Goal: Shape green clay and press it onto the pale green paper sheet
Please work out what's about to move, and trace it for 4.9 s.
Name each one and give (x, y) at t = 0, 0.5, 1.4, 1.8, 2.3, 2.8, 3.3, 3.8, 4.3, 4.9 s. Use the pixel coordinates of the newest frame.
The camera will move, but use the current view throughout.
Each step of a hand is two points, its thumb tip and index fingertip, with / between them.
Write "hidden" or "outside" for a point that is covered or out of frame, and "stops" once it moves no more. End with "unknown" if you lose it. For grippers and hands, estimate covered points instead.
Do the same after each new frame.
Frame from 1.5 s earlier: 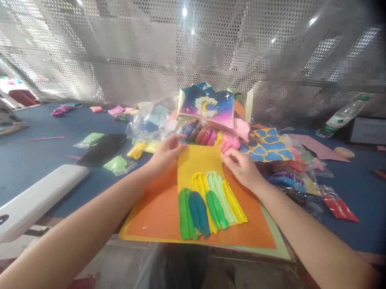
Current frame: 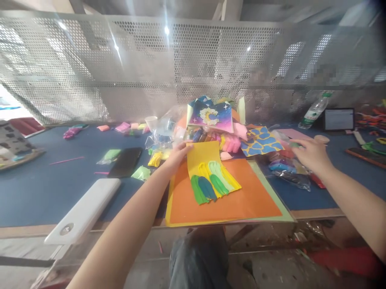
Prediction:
yellow paper with green, blue and yellow clay strips: (209, 172) (214, 171) (305, 143) (317, 146) stops
pink card with purple clay and flowers: (239, 130) (239, 130) (239, 130) (238, 128) (251, 116) (264, 105) (268, 109) (264, 92) (210, 144) (217, 148)
left hand: (195, 146)/(194, 144) (200, 151)/(201, 150) (201, 150)/(206, 153) (202, 151)/(206, 153) (205, 154)/(209, 152) (205, 155)/(209, 155) (206, 157)/(210, 157) (204, 152)/(210, 153) (187, 142)/(190, 143) (198, 151)/(196, 150)
right hand: (292, 143)/(289, 143) (230, 160)/(224, 157) (319, 123)/(310, 124) (240, 134)/(237, 135) (251, 132)/(248, 134) (266, 120)/(260, 124) (283, 119)/(283, 121) (278, 114)/(274, 114) (232, 154)/(219, 155) (237, 143)/(237, 141)

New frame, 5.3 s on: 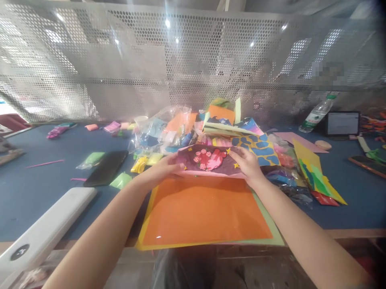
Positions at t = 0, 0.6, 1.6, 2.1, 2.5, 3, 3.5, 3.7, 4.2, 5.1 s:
pink card with purple clay and flowers: (209, 160) (201, 158) (200, 159) (200, 159) (202, 158) (168, 122) (174, 107) (185, 104) (198, 114) (198, 114)
left hand: (187, 164)/(190, 157) (176, 149)/(178, 154) (175, 149)/(177, 158) (176, 148)/(178, 156) (180, 153)/(179, 159) (155, 142)/(155, 149) (157, 117)/(161, 118) (166, 115)/(164, 110) (194, 111)/(181, 94) unknown
right hand: (228, 151)/(229, 149) (223, 168)/(220, 162) (220, 168)/(219, 156) (221, 168)/(219, 155) (222, 165)/(220, 152) (225, 157)/(221, 153) (222, 160)/(218, 157) (223, 160)/(218, 156) (227, 157)/(220, 154) (222, 166)/(218, 162)

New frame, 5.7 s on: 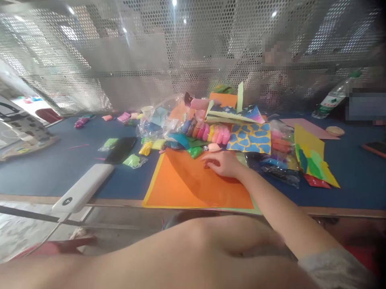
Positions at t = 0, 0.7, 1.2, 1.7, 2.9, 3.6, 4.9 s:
right hand: (209, 164)/(200, 161) (187, 193)/(178, 187) (197, 177)/(188, 174) (197, 176)/(189, 174) (235, 220)/(225, 194) (274, 205)/(258, 194) (194, 204)/(188, 200)

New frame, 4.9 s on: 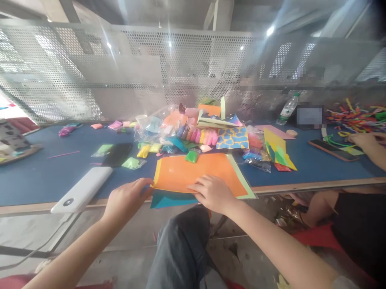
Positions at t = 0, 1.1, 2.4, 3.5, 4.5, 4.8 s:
pale green paper sheet: hidden hidden hidden (173, 201) (180, 192) (179, 192)
left hand: (149, 187)/(149, 185) (154, 191)/(153, 192) (152, 202)/(153, 206) (160, 186)/(163, 192) (169, 203)/(174, 195) (168, 202)/(173, 196)
right hand: (194, 192)/(188, 190) (175, 206)/(175, 195) (176, 199)/(178, 198) (182, 180)/(191, 189) stops

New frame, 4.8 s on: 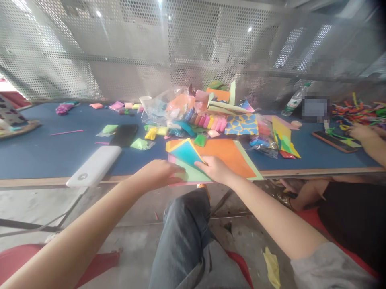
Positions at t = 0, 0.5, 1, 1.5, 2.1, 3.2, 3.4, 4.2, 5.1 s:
pale green paper sheet: (190, 172) (190, 178) (190, 177) (187, 178) (183, 179) (184, 175) (183, 175) (184, 174) (159, 170)
left hand: (179, 180)/(183, 176) (183, 183)/(184, 175) (178, 180)/(188, 179) (171, 180)/(162, 193) (175, 178)/(175, 182) (176, 179)/(177, 182) (177, 178)/(178, 183) (180, 175)/(183, 170) (105, 191)/(128, 186)
right hand: (194, 162)/(201, 170) (193, 181)/(188, 172) (193, 184)/(188, 171) (193, 183)/(187, 172) (191, 182)/(187, 174) (185, 180)/(188, 175) (182, 180)/(189, 176) (190, 173)/(191, 177) (204, 171)/(185, 168)

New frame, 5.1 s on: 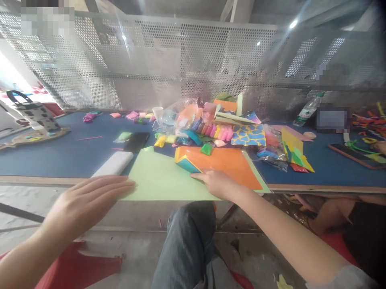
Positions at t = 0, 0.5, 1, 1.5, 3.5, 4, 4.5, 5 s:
stack of colored paper with orange top sheet: (218, 167) (210, 168) stops
pale green paper sheet: (166, 177) (198, 169) (230, 162) (221, 142) (258, 126) (231, 147) (216, 159) (213, 156)

